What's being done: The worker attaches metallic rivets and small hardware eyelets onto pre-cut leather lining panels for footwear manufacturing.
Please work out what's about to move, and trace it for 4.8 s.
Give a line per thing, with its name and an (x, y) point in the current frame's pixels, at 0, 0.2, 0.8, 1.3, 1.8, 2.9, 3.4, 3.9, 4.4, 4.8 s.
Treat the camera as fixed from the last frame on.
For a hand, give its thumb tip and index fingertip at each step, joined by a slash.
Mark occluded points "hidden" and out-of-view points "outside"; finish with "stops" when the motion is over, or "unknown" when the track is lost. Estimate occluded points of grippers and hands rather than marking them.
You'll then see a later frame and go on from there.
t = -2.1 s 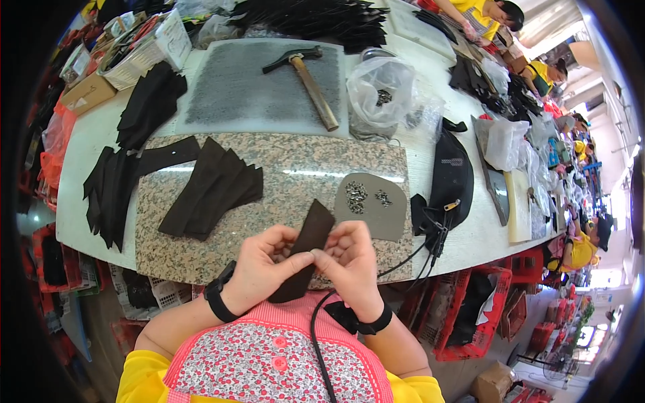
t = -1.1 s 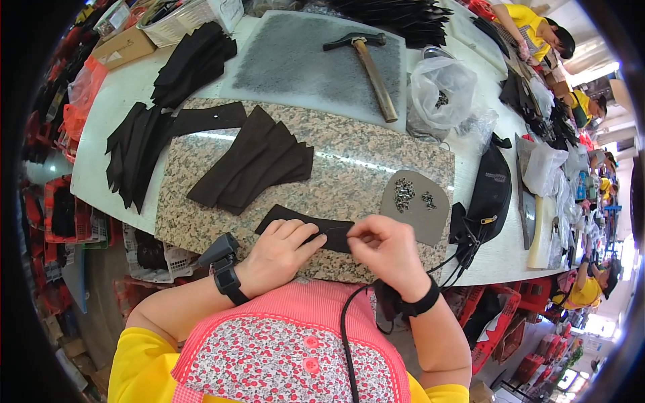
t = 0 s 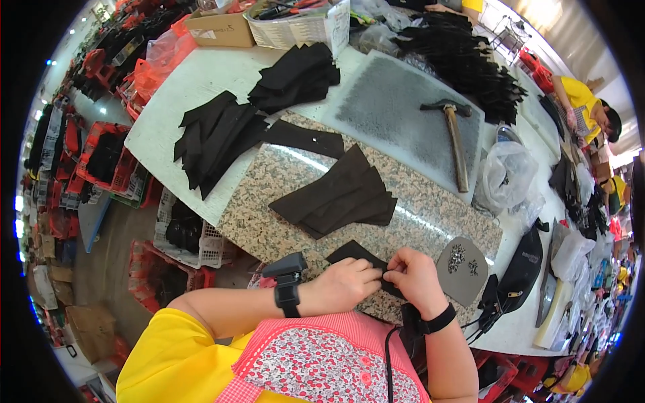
dark leather panel: (365, 261) (366, 266) (365, 265) (384, 279) (350, 206) (312, 156) stops
dark leather panel: hidden hidden hidden hidden hidden hidden hidden (399, 295) (376, 297) (387, 296)
stack of dark leather panels: (338, 195) (338, 195) (354, 193) (384, 226) (384, 226) (387, 258) (388, 239) (382, 237) stops
left hand: (364, 291)/(378, 280) (321, 195)/(322, 178) (344, 215)/(340, 163) (365, 279)/(391, 257) (319, 223)/(343, 199) (369, 277)/(395, 241) (373, 248)/(388, 225) (403, 288)/(411, 275) (371, 292)/(380, 279) (380, 302)/(391, 286)
right hand: (388, 278)/(393, 270) (389, 279)/(395, 272) (388, 278)/(393, 272) (404, 281)/(410, 275) (455, 290)/(456, 290) (460, 302)/(466, 298) (474, 277)/(472, 278) (472, 272)/(470, 274) (475, 271)/(477, 274) (474, 297)/(475, 299)

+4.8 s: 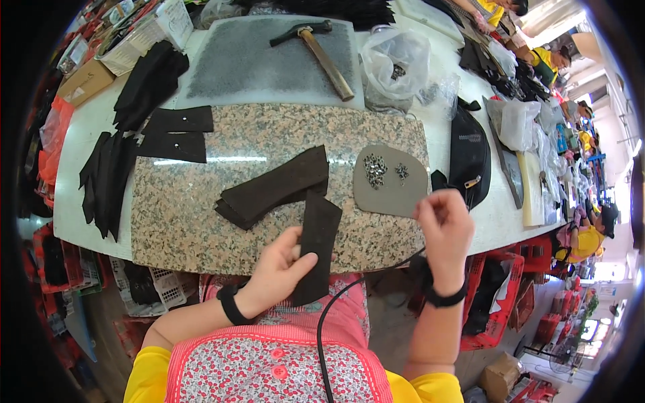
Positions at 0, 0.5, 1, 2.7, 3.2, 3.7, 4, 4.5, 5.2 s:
dark leather panel: (316, 248) (333, 256) (336, 254) (341, 257) (292, 239) (302, 243) (298, 243) (305, 246) (293, 244)
left hand: (312, 257)/(316, 234) (327, 252)/(334, 237) (332, 259)/(337, 243) (334, 272)/(340, 255) (298, 261)/(311, 236) (287, 266)/(308, 247) (286, 266)/(307, 249) (298, 268)/(317, 248) (289, 267)/(300, 250)
right hand: (421, 202)/(425, 204) (415, 262)/(415, 253) (347, 261)/(347, 249) (341, 268)/(345, 253) (389, 191)/(390, 187) (386, 182)/(390, 183) (384, 181)/(386, 179) (396, 188)/(392, 185) (319, 246)/(316, 241)

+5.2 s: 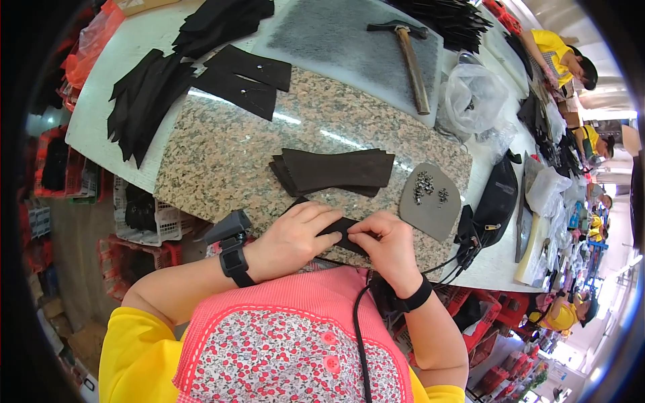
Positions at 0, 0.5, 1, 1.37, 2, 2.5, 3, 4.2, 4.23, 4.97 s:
dark leather panel: (336, 229) (347, 229) (289, 193) (220, 132) stops
dark leather panel: hidden hidden hidden hidden hidden (361, 198) (379, 219) (384, 224) stops
stack of dark leather panels: (333, 171) (333, 171) (333, 171) (348, 169) (347, 148) (337, 152) stops
left hand: (322, 247)/(338, 235) (327, 248)/(343, 235) (269, 211)/(283, 190) (339, 192)/(349, 148) (351, 170)/(355, 132) (354, 202)/(364, 181) (367, 231)/(377, 209) (367, 237)/(378, 212) (367, 237)/(378, 212) (370, 241)/(383, 214)
right hand: (355, 236)/(354, 231) (360, 235)/(365, 225) (434, 238)/(435, 234) (447, 233)/(448, 229) (442, 209)/(446, 216) (407, 228)/(412, 221) (385, 225)/(393, 214) (388, 229)/(412, 218) stops

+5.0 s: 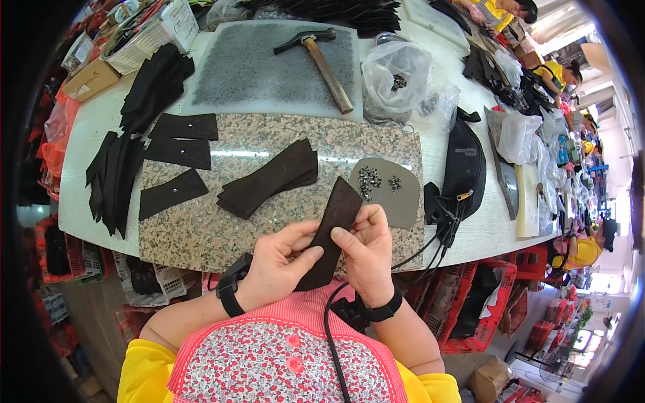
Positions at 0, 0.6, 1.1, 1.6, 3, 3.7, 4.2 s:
dark leather panel: (331, 233) (328, 228) (328, 229) (332, 236) (281, 228) (276, 246) (170, 224)
left hand: (317, 251)/(323, 222) (317, 248)/(321, 219) (319, 250)/(321, 220) (317, 252)/(322, 227) (287, 264)/(300, 242) (280, 263)/(285, 248) (178, 240)/(182, 221)
right hand: (332, 234)/(357, 217) (334, 235)/(338, 226) (333, 238)/(340, 227) (335, 234)/(355, 220) (313, 237)/(311, 230) (317, 243)/(317, 234) (359, 227)/(357, 215)

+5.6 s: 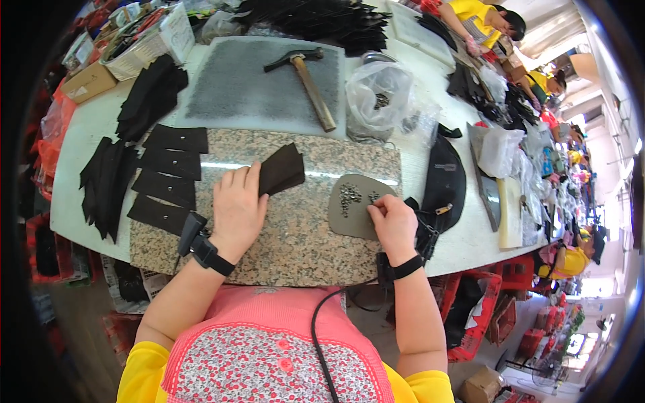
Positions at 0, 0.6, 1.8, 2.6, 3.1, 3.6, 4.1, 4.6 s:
dark leather panel: hidden (300, 228) (279, 242) (268, 238) (272, 236) (249, 266) (162, 239) (160, 238)
stack of dark leather panels: (266, 176) (263, 184) (263, 184) (263, 184) (263, 184) (263, 184) (263, 184) (287, 190)
left hand: (262, 198)/(258, 164) (296, 237)/(298, 220) (273, 258)/(292, 240) (270, 268)/(280, 254) (278, 263)/(285, 252) (248, 279)/(253, 263) (165, 255)/(166, 239) (288, 216)/(283, 189)
right hand: (373, 210)/(379, 209) (347, 232)/(347, 225) (363, 210)/(368, 207) (296, 249)/(295, 242) (297, 248)/(302, 237) (311, 239)/(313, 234) (339, 236)/(340, 234) (392, 248)/(393, 246)

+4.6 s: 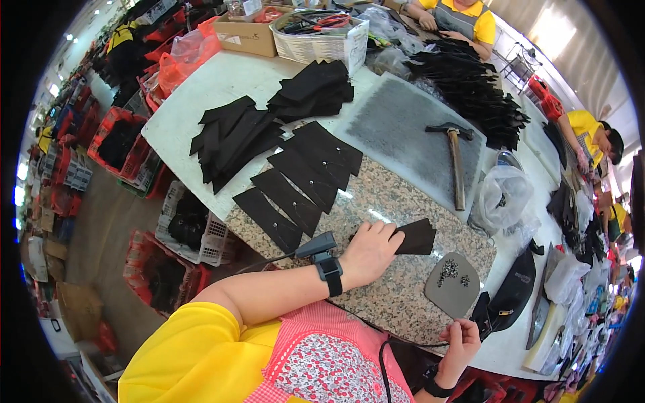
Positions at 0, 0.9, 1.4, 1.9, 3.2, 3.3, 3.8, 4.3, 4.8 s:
dark leather panel: hidden hidden (393, 255) (396, 274) (406, 291) (405, 291) (405, 293) (409, 285) (369, 295)
stack of dark leather panels: (400, 238) (404, 253) (396, 255) stops
left hand: (389, 259)/(397, 235) (385, 269)/(405, 244) (399, 258)/(396, 255) (392, 274)/(399, 262) (395, 296)/(401, 280) (395, 297)/(401, 281) (395, 298)/(406, 282) (394, 291)/(407, 278) (350, 307)/(371, 301)
right hand: (454, 322)/(455, 321) (462, 283)/(464, 283) (461, 283)/(463, 282) (463, 289)/(465, 287) (408, 297)/(416, 291) (406, 298)/(415, 291) (411, 295)/(427, 289) (429, 293)/(434, 287) (435, 283)/(436, 284)

